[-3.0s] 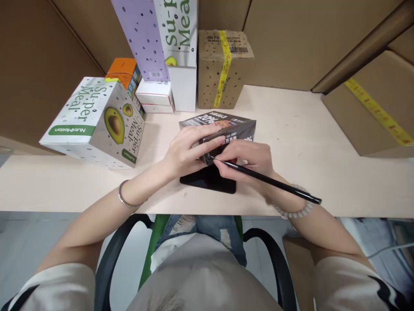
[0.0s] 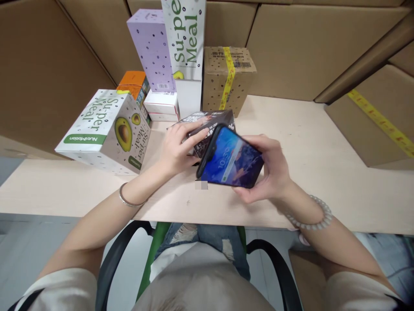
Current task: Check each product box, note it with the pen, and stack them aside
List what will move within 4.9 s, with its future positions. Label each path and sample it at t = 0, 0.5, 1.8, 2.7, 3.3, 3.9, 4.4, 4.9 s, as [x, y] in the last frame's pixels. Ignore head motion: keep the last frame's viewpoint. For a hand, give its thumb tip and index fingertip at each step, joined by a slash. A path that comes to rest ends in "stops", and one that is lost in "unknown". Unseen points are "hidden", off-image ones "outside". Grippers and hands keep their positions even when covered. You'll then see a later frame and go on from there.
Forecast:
dark brown oat crisp box: [207, 126] [210, 131] [275, 118] [281, 111] stops
black smartphone: [231, 157] [203, 195] [204, 191] stops
white Super Meal avocado box: [107, 131] [107, 131] [107, 131] [107, 131] [114, 145] [240, 108] [234, 128] [231, 129]
left hand: [206, 144]/[207, 128] [206, 148]/[198, 116] [210, 157]/[219, 141] [209, 154]/[209, 153] unknown
right hand: [235, 183]/[241, 141] [218, 205]/[201, 181] [289, 122]/[281, 118] [194, 128]/[179, 120] [114, 126]/[94, 128] [236, 134]/[265, 93] [238, 146]/[252, 117] [239, 155]/[238, 129]

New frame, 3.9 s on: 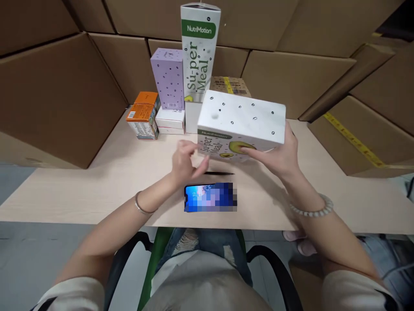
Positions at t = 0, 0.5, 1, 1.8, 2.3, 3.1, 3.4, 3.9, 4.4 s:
black pen: [217, 173] [217, 173] [217, 173] [217, 173] [217, 173] [217, 174] [246, 171] [268, 161] [267, 168]
white Super Meal avocado box: [241, 126] [236, 142] [234, 142] [228, 143] [223, 142] [211, 142] [215, 146] [218, 149] [219, 150]
left hand: [207, 158]/[203, 146] [211, 160]/[210, 130] [212, 161]/[202, 123] [206, 165]/[199, 135] [204, 160]/[185, 114] [191, 140]/[183, 115] [196, 148]/[187, 116] [201, 151]/[192, 117] [202, 156]/[195, 120]
right hand: [239, 147]/[261, 116] [240, 157]/[251, 133] [241, 165]/[238, 143] [248, 163]/[268, 121] [246, 147]/[241, 140] [230, 170]/[230, 174] [238, 165]/[241, 166] [233, 146]/[235, 148] [232, 151]/[235, 157]

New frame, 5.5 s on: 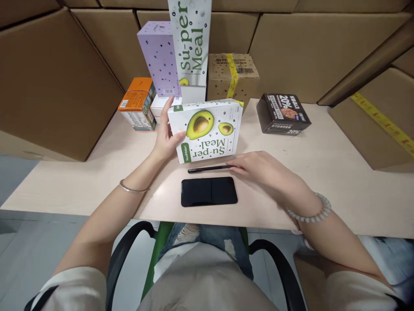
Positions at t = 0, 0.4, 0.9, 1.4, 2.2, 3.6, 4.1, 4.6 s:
black smartphone: [209, 191] [209, 191] [206, 194] [237, 137] [246, 130] [205, 192] stops
white Super Meal avocado box: [206, 131] [204, 132] [204, 130] [199, 130] [200, 130] [204, 131] [249, 97] [326, 90]
left hand: [182, 139]/[172, 99] [183, 139]/[174, 100] [183, 139]/[174, 101] [182, 140]/[174, 101] [183, 140]/[175, 102] [179, 129]/[172, 101] [173, 113]/[182, 109] [178, 116]/[182, 117]
right hand: [231, 166]/[226, 167] [217, 185]/[219, 172] [217, 206]/[210, 182] [227, 166]/[253, 125] [232, 160]/[266, 121] [226, 158]/[230, 152] [291, 105]/[281, 95] [335, 97]/[312, 106]

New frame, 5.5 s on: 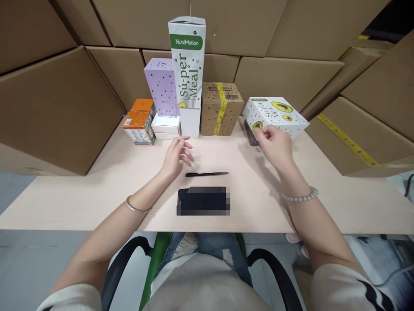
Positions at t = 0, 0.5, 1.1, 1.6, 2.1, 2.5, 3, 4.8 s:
black pen: [207, 174] [207, 174] [207, 174] [207, 174] [207, 174] hidden hidden [257, 203]
dotted cardboard box with yellow tape: [221, 108] [221, 108] [228, 130] [237, 133] [230, 132] [230, 137] [219, 147] [211, 143]
left hand: [186, 137]/[188, 139] [188, 139]/[190, 141] [202, 154]/[198, 135] [206, 170]/[202, 134] [214, 185]/[214, 146] [207, 183]/[214, 163] [182, 172]/[174, 134] [196, 159]/[192, 132]
right hand: [254, 128]/[255, 135] [223, 127]/[228, 99] [237, 127]/[237, 120] [249, 148]/[249, 134] [262, 130]/[249, 130] [260, 134]/[247, 133] [243, 144]/[220, 158] [232, 181]/[246, 190]

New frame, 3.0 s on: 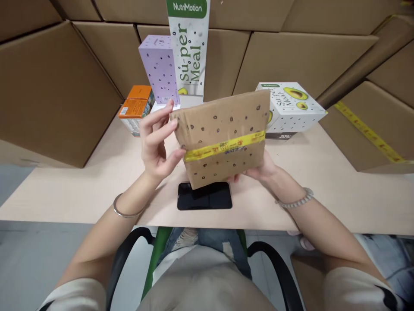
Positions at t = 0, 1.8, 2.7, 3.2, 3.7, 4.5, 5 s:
black pen: hidden [266, 203] [276, 127] [224, 166] [210, 172] [214, 171] [214, 171]
black smartphone: [204, 196] [204, 196] [204, 196] [204, 196] [204, 196] [204, 197] [258, 144]
dotted cardboard box with yellow tape: [223, 140] [215, 132] [212, 134] [206, 127] [209, 128] [211, 128] [210, 131]
left hand: [181, 167]/[171, 124] [197, 152]/[193, 122] [198, 158]/[195, 125] [195, 152]/[186, 123] [195, 151]/[189, 123] [196, 150]/[190, 122] [198, 153]/[194, 126]
right hand: [249, 136]/[223, 152] [236, 178]/[252, 187] [208, 135]/[224, 142] [209, 182]/[233, 179] [214, 180]/[223, 173] [217, 201]/[208, 183] [244, 187]/[283, 131]

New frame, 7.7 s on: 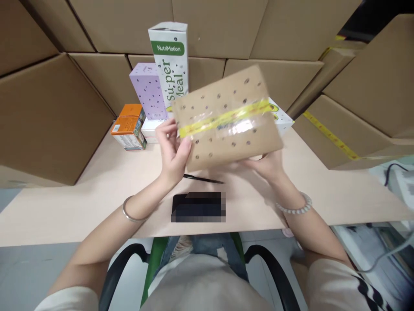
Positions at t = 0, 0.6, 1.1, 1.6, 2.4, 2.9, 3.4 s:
dotted cardboard box with yellow tape: [226, 119] [289, 82] [281, 82] stops
white Super Meal avocado box: [171, 62] [171, 62] [171, 62] [171, 62] [207, 129] [201, 149] [203, 151]
left hand: [189, 145]/[178, 124] [266, 100]/[260, 64] [235, 135]/[236, 116] [185, 159]/[183, 152] [175, 155]/[171, 132] [187, 163]/[178, 134] [187, 166]/[177, 134]
right hand: [241, 158]/[262, 115] [304, 83]/[304, 76] [298, 90]/[327, 72] [163, 97]/[197, 66] [224, 144]/[224, 127] [218, 160]/[214, 146] [216, 163]/[212, 148]

